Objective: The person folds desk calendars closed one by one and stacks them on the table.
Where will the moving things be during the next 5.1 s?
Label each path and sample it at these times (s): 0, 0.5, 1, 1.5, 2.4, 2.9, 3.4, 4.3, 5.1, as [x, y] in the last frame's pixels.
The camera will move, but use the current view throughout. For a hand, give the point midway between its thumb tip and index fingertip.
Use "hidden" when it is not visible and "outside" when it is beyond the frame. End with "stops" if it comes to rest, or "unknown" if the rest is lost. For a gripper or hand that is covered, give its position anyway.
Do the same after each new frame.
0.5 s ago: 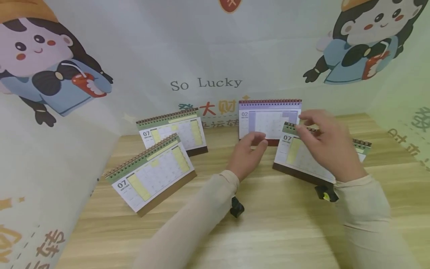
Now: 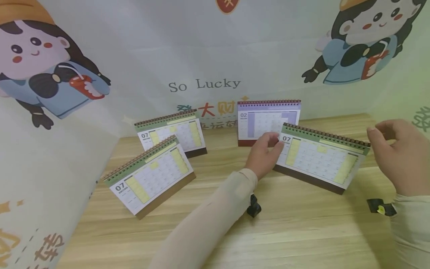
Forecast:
left hand: [271, 138] [273, 137] [275, 138] [274, 139] [275, 142] [275, 143] [275, 145] [276, 149] [276, 154]
right hand: [358, 129] [347, 147] [339, 155] [338, 155] [340, 153] [336, 149] [332, 143] [331, 139] [327, 136]

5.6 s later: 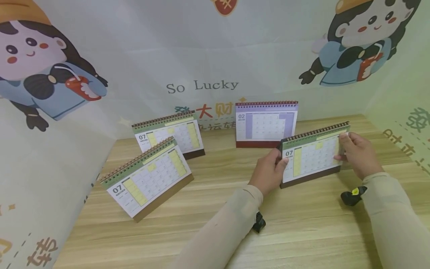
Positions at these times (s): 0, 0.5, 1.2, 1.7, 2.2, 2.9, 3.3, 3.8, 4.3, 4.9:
left hand: [275, 158] [276, 159] [279, 163] [280, 163] [280, 164] [279, 166] [272, 160] [270, 160] [272, 153] [289, 148]

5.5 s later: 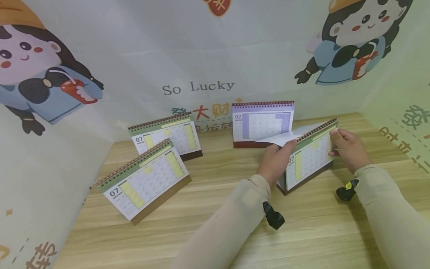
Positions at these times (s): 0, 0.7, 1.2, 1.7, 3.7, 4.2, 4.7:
dark brown 2027 desk calendar: [309, 157] [309, 157] [309, 155] [309, 153] [324, 157] [324, 157] [316, 157]

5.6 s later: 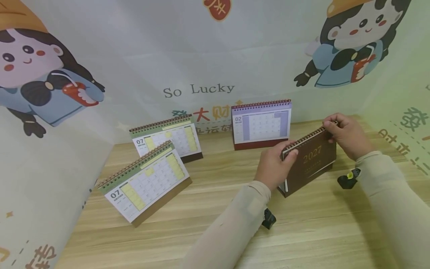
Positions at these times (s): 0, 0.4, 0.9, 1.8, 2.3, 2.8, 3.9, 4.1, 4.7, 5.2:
dark brown 2027 desk calendar: [310, 160] [310, 159] [310, 159] [310, 159] [309, 159] [309, 158] [307, 136] [300, 138] [282, 145] [270, 150]
left hand: [285, 145] [285, 145] [286, 145] [284, 158] [284, 160] [285, 159] [279, 136] [269, 128] [246, 130] [236, 150]
right hand: [308, 124] [309, 127] [308, 131] [307, 135] [306, 139] [306, 138] [309, 111] [307, 117] [296, 128] [283, 132]

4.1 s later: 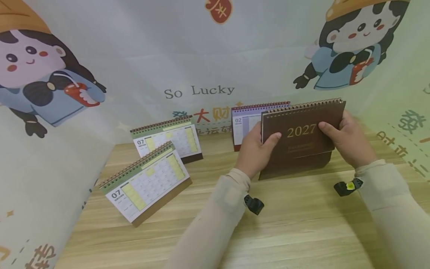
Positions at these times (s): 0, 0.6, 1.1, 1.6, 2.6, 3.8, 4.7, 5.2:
dark brown 2027 desk calendar: [300, 139] [282, 147] [270, 152] [259, 161] [251, 187] [251, 191] stops
left hand: [269, 129] [246, 132] [236, 151] [227, 158] [217, 179] [230, 169] [234, 173] [234, 173]
right hand: [306, 119] [295, 130] [283, 134] [271, 141] [260, 164] [253, 161] unknown

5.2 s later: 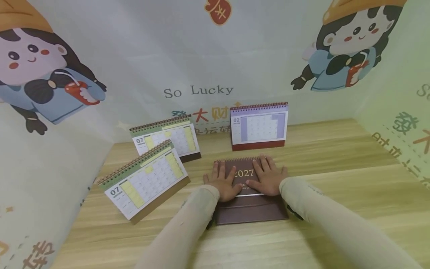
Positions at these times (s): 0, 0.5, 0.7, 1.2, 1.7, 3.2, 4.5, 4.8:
dark brown 2027 desk calendar: [249, 190] [249, 190] [249, 190] [249, 190] [248, 189] [272, 180] [318, 183] [320, 184]
left hand: [232, 172] [231, 172] [231, 172] [231, 171] [213, 175] [230, 165] [276, 171] [279, 173]

